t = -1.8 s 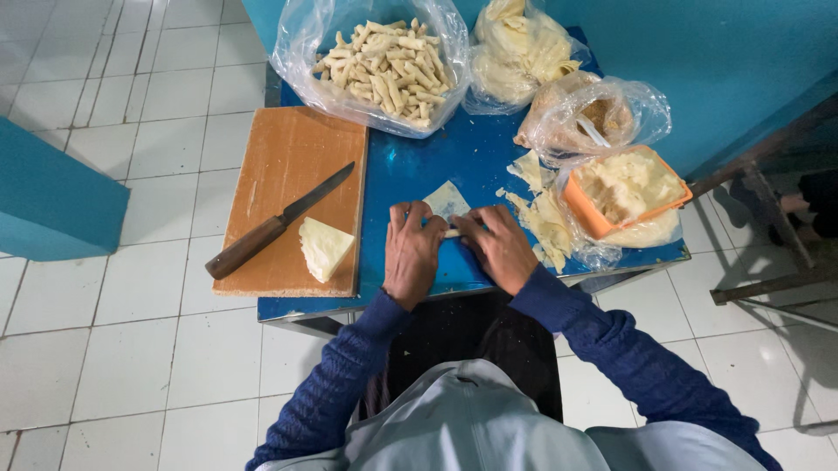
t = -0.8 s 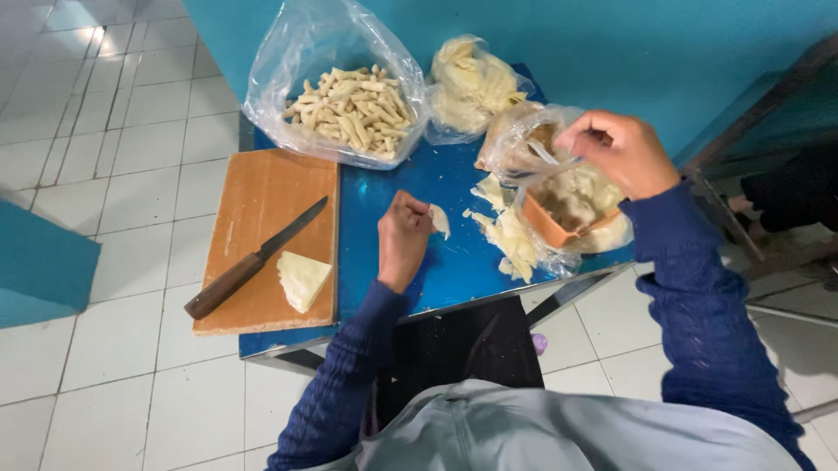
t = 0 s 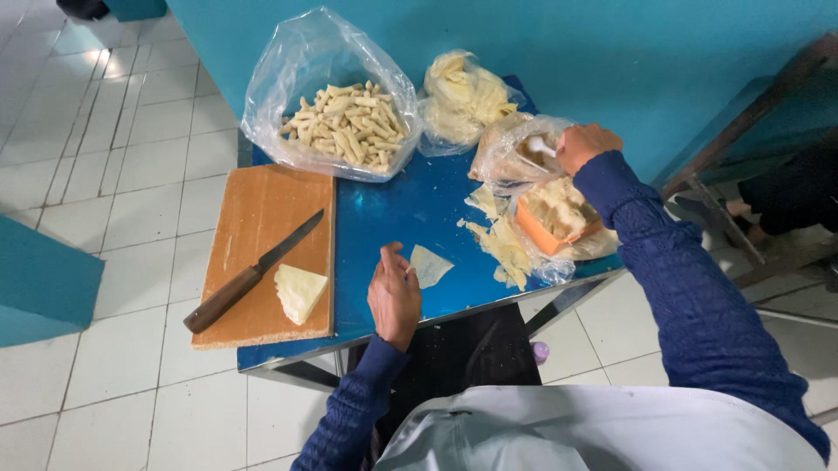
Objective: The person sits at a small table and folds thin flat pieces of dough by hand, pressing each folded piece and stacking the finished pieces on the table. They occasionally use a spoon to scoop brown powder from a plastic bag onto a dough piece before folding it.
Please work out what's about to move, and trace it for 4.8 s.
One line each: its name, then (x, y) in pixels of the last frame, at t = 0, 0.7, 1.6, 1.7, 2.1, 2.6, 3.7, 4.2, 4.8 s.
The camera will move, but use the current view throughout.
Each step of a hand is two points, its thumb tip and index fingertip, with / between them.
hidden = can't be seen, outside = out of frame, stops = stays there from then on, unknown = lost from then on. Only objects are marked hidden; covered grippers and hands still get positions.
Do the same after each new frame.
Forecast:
white plastic spoon: (542, 147) (549, 140) (526, 190) (485, 223) (447, 263) (458, 246) (546, 163) stops
left hand: (410, 272)/(397, 243) (415, 274)/(398, 248) (414, 274)/(396, 245) (415, 275)/(396, 247) (418, 270)/(401, 242) (424, 267)/(408, 241) (433, 287)/(425, 260) (437, 291)/(427, 268) (421, 264)/(423, 264)
right hand: (560, 147)/(560, 149) (564, 131)/(562, 135) (565, 195)/(551, 190) (523, 223)/(512, 221) (482, 260)/(474, 256) (502, 251)/(489, 243) (454, 264)/(447, 255) (442, 267)/(445, 264) (438, 270)/(437, 263)

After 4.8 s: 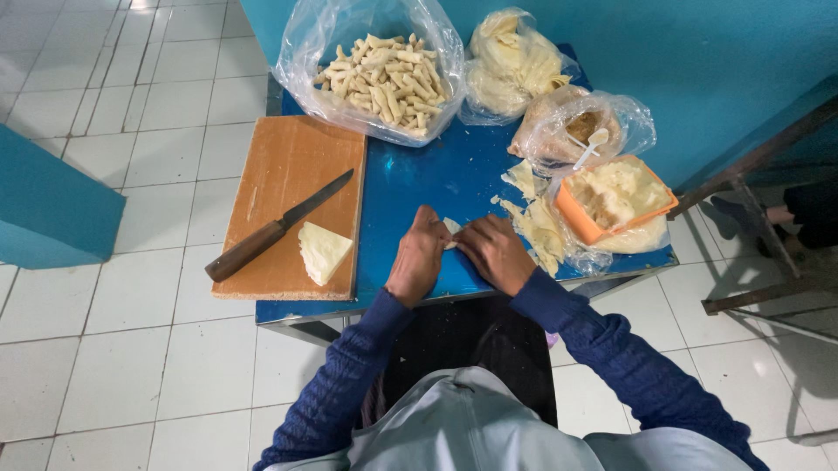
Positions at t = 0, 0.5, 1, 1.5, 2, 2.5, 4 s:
thin dough wrapper for filling: (450, 233) (448, 234) (446, 233) (445, 223) (449, 199) (425, 113) hidden
stack of triangular dough sheets: (323, 251) (323, 251) (323, 251) (323, 251) (323, 251) (326, 248) (439, 259)
left hand: (443, 238)/(446, 238) (447, 246)/(443, 230) (445, 248)/(442, 230) (408, 236)/(406, 226) (322, 252)/(293, 250) (325, 250)/(299, 238) (418, 263)/(437, 248)
right hand: (460, 246)/(460, 238) (457, 244)/(457, 236) (457, 238)/(457, 231) (475, 238)/(450, 218) (459, 202)/(450, 184) (427, 119)/(424, 114) (476, 247)/(466, 238)

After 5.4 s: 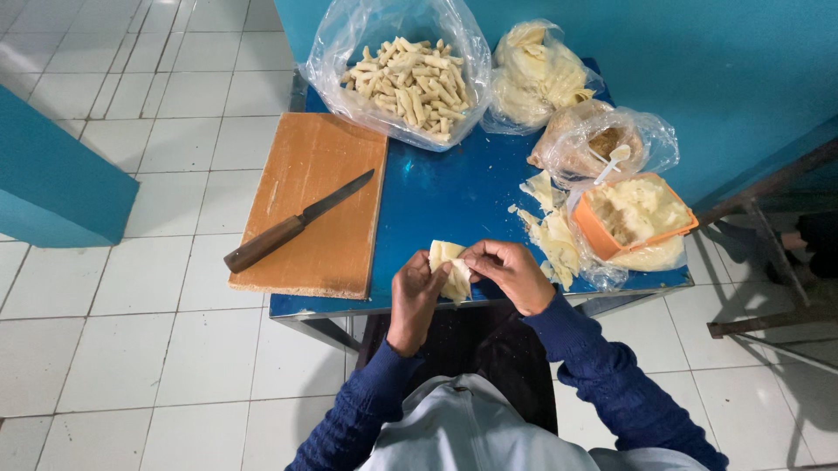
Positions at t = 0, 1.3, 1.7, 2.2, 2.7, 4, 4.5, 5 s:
stack of triangular dough sheets: (449, 268) (451, 267) (450, 264) (455, 258) (452, 253) (445, 260) (446, 260) (421, 262)
thin triangular dough sheet: hidden hidden hidden hidden hidden (460, 261) (463, 262) (480, 226)
left hand: (448, 265)/(448, 262) (445, 271)/(451, 257) (443, 261)/(454, 252) (457, 261)/(456, 252) (448, 254)/(450, 258) (452, 252)/(441, 248) (455, 257)/(443, 248) (419, 250)/(414, 244)
right hand: (468, 259)/(462, 265) (473, 266)/(465, 259) (461, 272)/(466, 264) (462, 253)/(467, 249) (461, 247)/(465, 244) (469, 246)/(463, 243) (470, 251)/(462, 235) (499, 223)/(492, 213)

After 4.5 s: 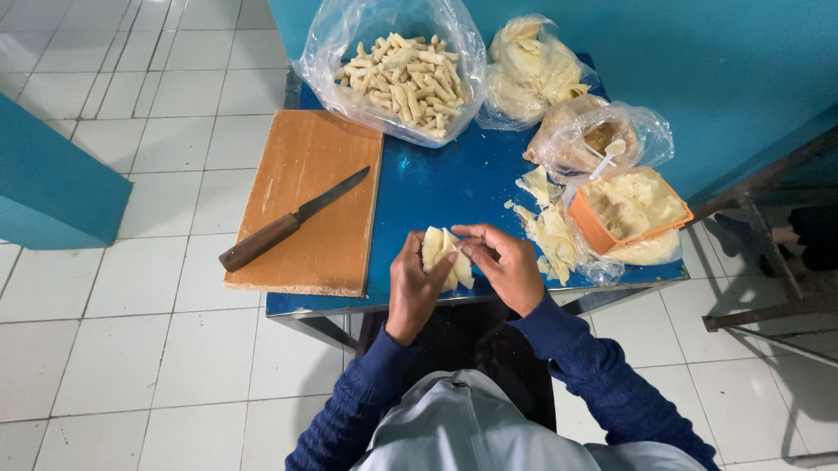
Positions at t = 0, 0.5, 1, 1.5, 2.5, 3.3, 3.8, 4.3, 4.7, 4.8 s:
stack of triangular dough sheets: (443, 256) (418, 259) (421, 255) (439, 281) (431, 265) (359, 252) (346, 255) stops
thin triangular dough sheet: (460, 259) (477, 223) (456, 215) (456, 215) (456, 215) (456, 215) (445, 233) (448, 257) stops
left hand: (452, 253)/(440, 245) (416, 247)/(410, 241) (399, 250)/(408, 250) (432, 270)/(429, 271) (415, 256)/(419, 252) (345, 241)/(331, 223) (438, 246)/(428, 243) (440, 259)/(444, 254) (446, 261)/(446, 259) (448, 261)/(445, 261)
right hand: (467, 248)/(459, 231) (495, 219)/(489, 209) (484, 209)/(469, 204) (455, 273)/(451, 272) (543, 227)/(542, 207) (465, 263)/(461, 254) (452, 226)/(454, 223) (457, 257)/(458, 249) stops

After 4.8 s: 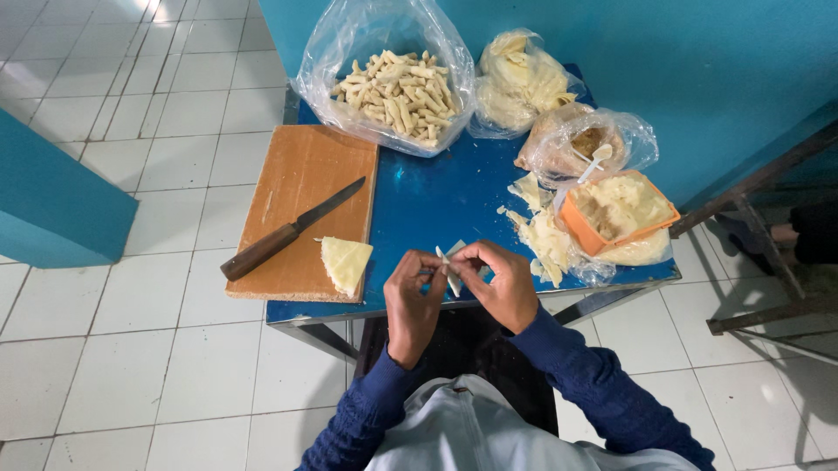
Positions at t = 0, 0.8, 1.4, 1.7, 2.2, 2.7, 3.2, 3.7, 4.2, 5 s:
thin triangular dough sheet: (448, 268) (452, 268) (457, 262) (462, 264) (461, 267) (465, 265) (460, 265) (459, 259) (473, 245) (445, 222)
thin triangular dough sheet: hidden hidden hidden hidden hidden hidden hidden hidden (432, 261) (408, 260)
left hand: (444, 268)/(441, 267) (446, 261)/(441, 257) (455, 266)/(449, 263) (453, 266)/(451, 266) (451, 271)/(448, 267) (454, 264)/(455, 265) (448, 264)/(446, 266) (434, 254)/(439, 257) (413, 248)/(411, 258) (404, 268)/(386, 243)
right hand: (455, 266)/(458, 259) (460, 266)/(453, 254) (465, 262)/(464, 231) (468, 263)/(470, 225) (468, 265)/(468, 225) (473, 260)/(473, 224) (474, 256)/(470, 226) (469, 254)/(464, 252) (488, 240)/(487, 241) (479, 243)/(480, 232)

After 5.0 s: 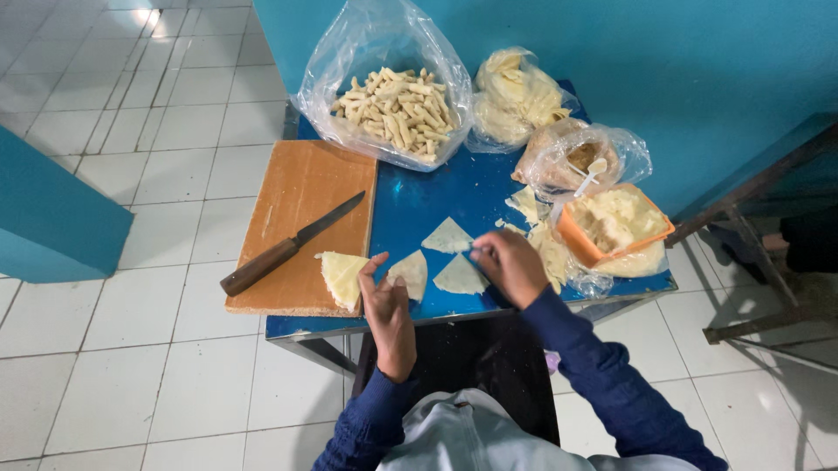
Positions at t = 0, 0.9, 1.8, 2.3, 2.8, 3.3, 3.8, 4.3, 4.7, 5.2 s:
stack of triangular dough sheets: (342, 277) (342, 277) (342, 277) (342, 277) (342, 277) (345, 277) (404, 270) (438, 295) (442, 295) (451, 297)
thin triangular dough sheet: (460, 276) (461, 232) (442, 242) stops
thin triangular dough sheet: (409, 273) (427, 276) (422, 276) (437, 270) (449, 259) stops
left hand: (403, 281)/(385, 256) (419, 275)/(403, 254) (412, 275)/(395, 254) (425, 269)/(421, 257) (436, 260)/(417, 220) (334, 271)/(303, 265) (405, 287)/(396, 271) (440, 293)/(433, 290) (436, 291)/(436, 292) (449, 304)/(446, 289)
right hand: (477, 255)/(478, 244) (455, 241)/(462, 212) (443, 238)/(449, 203) (457, 245)/(458, 220) (451, 252)/(462, 246) (452, 252)/(457, 238) (397, 288)/(410, 268) (452, 290)/(448, 287) (449, 307)/(454, 299) (462, 304)/(462, 299)

